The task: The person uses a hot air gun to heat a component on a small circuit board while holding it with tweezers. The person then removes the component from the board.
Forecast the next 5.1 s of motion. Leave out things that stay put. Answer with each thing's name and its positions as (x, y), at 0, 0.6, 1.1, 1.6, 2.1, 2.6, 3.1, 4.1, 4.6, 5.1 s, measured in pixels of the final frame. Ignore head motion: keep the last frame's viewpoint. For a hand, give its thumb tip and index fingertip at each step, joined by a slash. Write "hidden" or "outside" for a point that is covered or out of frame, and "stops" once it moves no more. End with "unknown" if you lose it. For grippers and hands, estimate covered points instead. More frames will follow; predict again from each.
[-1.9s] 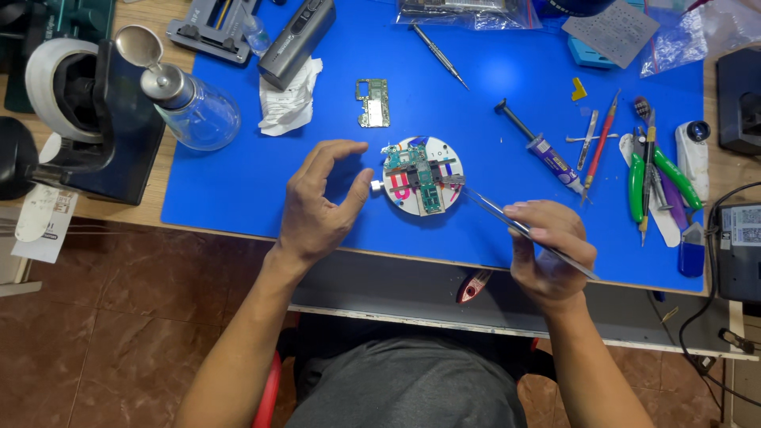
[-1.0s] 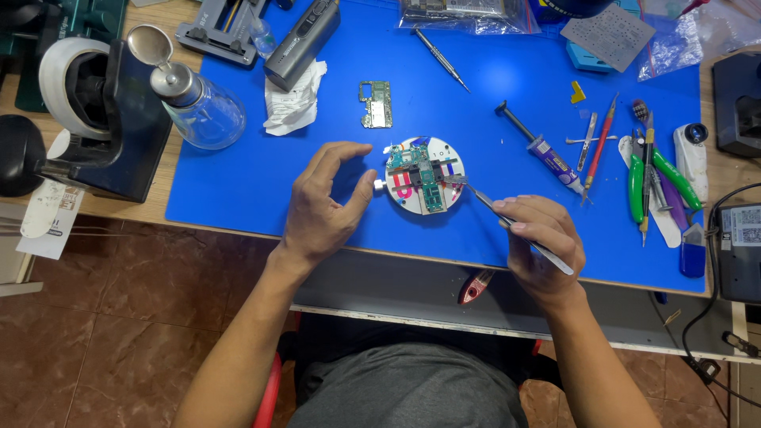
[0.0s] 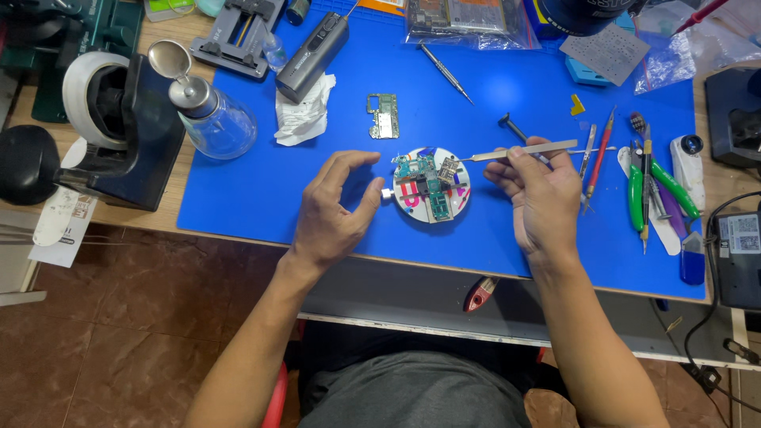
metal tweezers: (521, 151) (508, 146) (522, 149) (516, 147) (519, 147) (523, 147) (508, 148) (507, 151) (522, 153) (517, 213)
small metal shield cover: (448, 170) (436, 174) (437, 173) (438, 173) (443, 163) (443, 149) (432, 133) (435, 143) (443, 141) (467, 144)
right hand: (513, 150)/(530, 142) (501, 145)/(517, 134) (514, 148)/(533, 136) (506, 146)/(524, 134) (516, 144)/(533, 136) (522, 145)/(536, 142) (507, 144)/(521, 147) (508, 146)/(519, 148) (518, 150)/(535, 150) (498, 206)/(507, 211)

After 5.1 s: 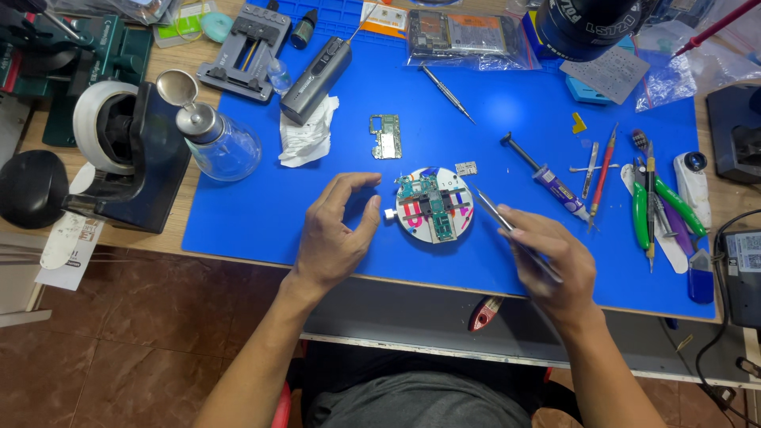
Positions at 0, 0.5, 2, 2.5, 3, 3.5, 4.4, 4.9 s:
metal tweezers: (518, 235) (558, 193) (568, 195) (565, 195) (591, 191) (520, 203) stops
small green circuit board with cutout: (385, 137) (385, 137) (398, 122) (401, 142) (413, 173) (413, 189) (414, 180) (414, 179)
left hand: (376, 198)/(381, 178) (376, 202)/(381, 179) (392, 145)/(401, 91) (370, 125)/(426, 127) (417, 198)/(402, 133) (425, 219)/(389, 138) stops
right hand: (499, 229)/(509, 234) (543, 188)/(565, 187) (560, 192)/(577, 186) (553, 192)/(574, 184) (588, 188)/(596, 188) (507, 200)/(532, 185) (500, 202)/(521, 193) (495, 202)/(516, 194)

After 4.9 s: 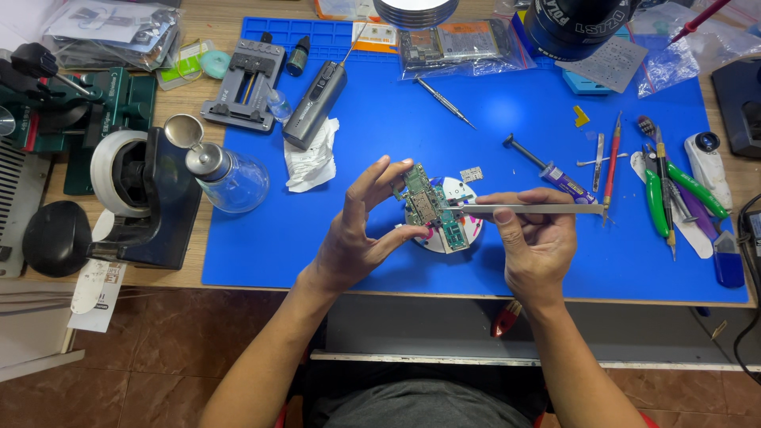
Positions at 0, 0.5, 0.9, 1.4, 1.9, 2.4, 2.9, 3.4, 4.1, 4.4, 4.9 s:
metal tweezers: (527, 209) (523, 207) (511, 198) (510, 196) (509, 197) (507, 197) (518, 191) (570, 195) (602, 198) (585, 230) (624, 270)
small green circuit board with cutout: (420, 197) (419, 198) (419, 199) (420, 199) (420, 198) (424, 201) (424, 206) (403, 196) (384, 170) stops
left hand: (432, 231)/(389, 156) (431, 231)/(389, 157) (430, 234)/(389, 159) (431, 232)/(392, 159) (432, 233)/(393, 160) (434, 232)/(398, 160) (434, 234)/(403, 161) (429, 224)/(387, 155) (398, 189)/(366, 149) (398, 193)/(371, 149) (396, 194)/(374, 157)
right hand: (503, 210)/(524, 200) (501, 209)/(521, 196) (500, 201)/(514, 188) (500, 196)/(513, 185) (500, 196)/(513, 187) (499, 196)/(513, 187) (515, 188)/(529, 180) (546, 197)/(568, 182) (562, 200)/(563, 187) (558, 214)/(546, 214) (576, 265)/(581, 248)

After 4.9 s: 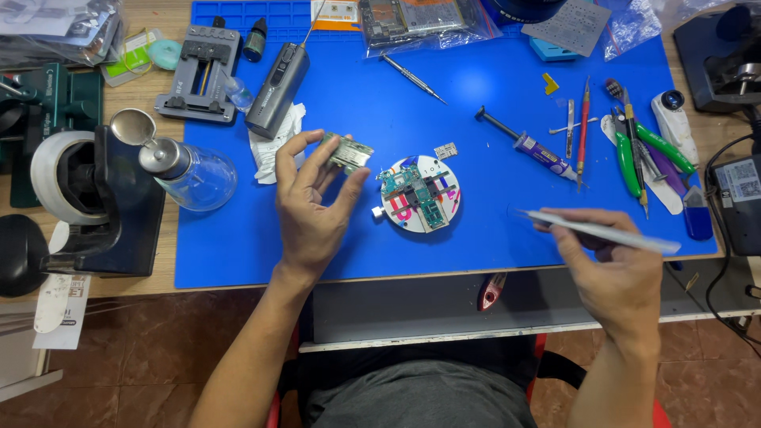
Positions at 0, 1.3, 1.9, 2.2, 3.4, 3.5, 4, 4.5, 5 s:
metal tweezers: (598, 231) (527, 183) (473, 171) (552, 157) (469, 142) (454, 159) (422, 168) (435, 164) (422, 164)
small green circuit board with cutout: (347, 153) (326, 160) (343, 164) (326, 156) (329, 149) (337, 156) (353, 158) (354, 160) (346, 169)
left hand: (366, 175)/(340, 138) (320, 161)/(316, 140) (356, 173)/(360, 172) (342, 164)/(344, 159) (317, 156)/(316, 142) (323, 157)/(322, 147) (335, 165)/(341, 152) (339, 169)/(341, 151) (348, 168)/(340, 153)
right hand: (553, 230)/(556, 213) (518, 176)/(512, 171) (445, 171)/(449, 162) (540, 145)/(542, 143) (484, 162)/(489, 141) (463, 171)/(459, 147) (423, 173)/(422, 164) (422, 166)/(427, 158) (411, 167)/(409, 160)

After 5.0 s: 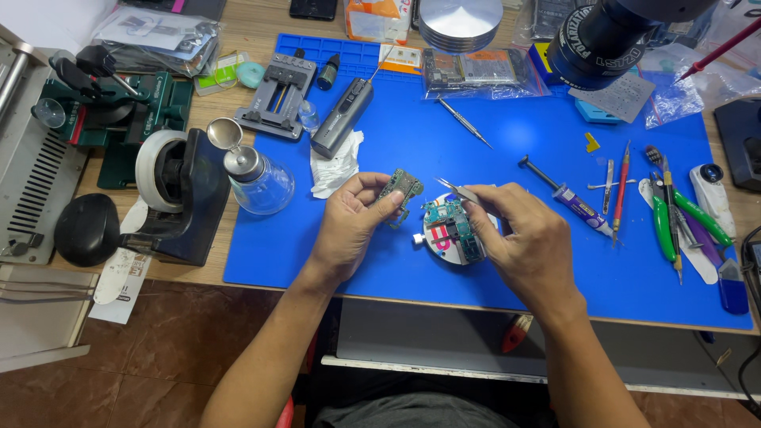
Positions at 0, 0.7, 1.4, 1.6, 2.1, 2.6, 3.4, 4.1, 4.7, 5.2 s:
metal tweezers: (476, 200) (470, 206) (471, 206) (480, 207) (494, 212) (518, 219) (551, 213) (577, 240) (577, 240) (570, 236)
small green circuit board with cutout: (400, 195) (407, 197) (407, 197) (408, 198) (428, 205) (448, 212) (416, 190) (397, 188) (399, 191) (407, 189)
left hand: (403, 195)/(395, 180) (414, 201)/(404, 183) (413, 201)/(405, 185) (414, 202)/(406, 185) (443, 208)/(439, 187) (463, 216)/(455, 197) (422, 193)/(418, 168) (403, 187)/(404, 171) (407, 191)/(408, 175) (411, 191)/(403, 176)
right hand: (465, 201)/(463, 195) (466, 207)/(464, 204) (465, 205)/(459, 198) (469, 199)/(461, 201) (489, 207)/(485, 207) (509, 217)/(507, 218) (538, 206)/(544, 201) (535, 212)/(534, 213) (523, 218)/(532, 211) (540, 216)/(546, 206)

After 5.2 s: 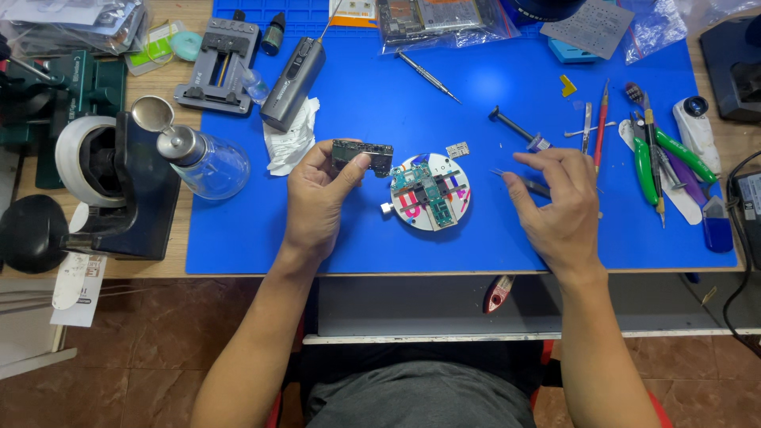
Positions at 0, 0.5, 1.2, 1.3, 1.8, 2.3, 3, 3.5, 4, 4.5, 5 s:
metal tweezers: (541, 190) (575, 172) (541, 141) (509, 144) (496, 143) (490, 144) (487, 143) (484, 143) (489, 144) (485, 145) (482, 154)
small green circuit board with cutout: (363, 157) (364, 155) (384, 160) (387, 162) (390, 163) (393, 168) (395, 169) (396, 172) stops
left hand: (366, 158)/(359, 143) (369, 161)/(368, 140) (386, 172)/(385, 141) (390, 174)/(390, 140) (390, 174)/(392, 138) (389, 173)/(396, 142) (393, 175)/(400, 142) (394, 177)/(401, 146) (394, 176)/(399, 147) (392, 177)/(398, 146) (383, 172)/(393, 144)
right hand: (508, 171)/(515, 161) (562, 168)/(568, 156) (515, 142)/(495, 131) (486, 148)/(475, 131) (457, 148)/(446, 142) (454, 150)/(454, 145) (456, 146)/(455, 144) (456, 145)/(457, 142) (455, 148)/(455, 143) (455, 149)/(453, 144) (448, 160)/(445, 154)

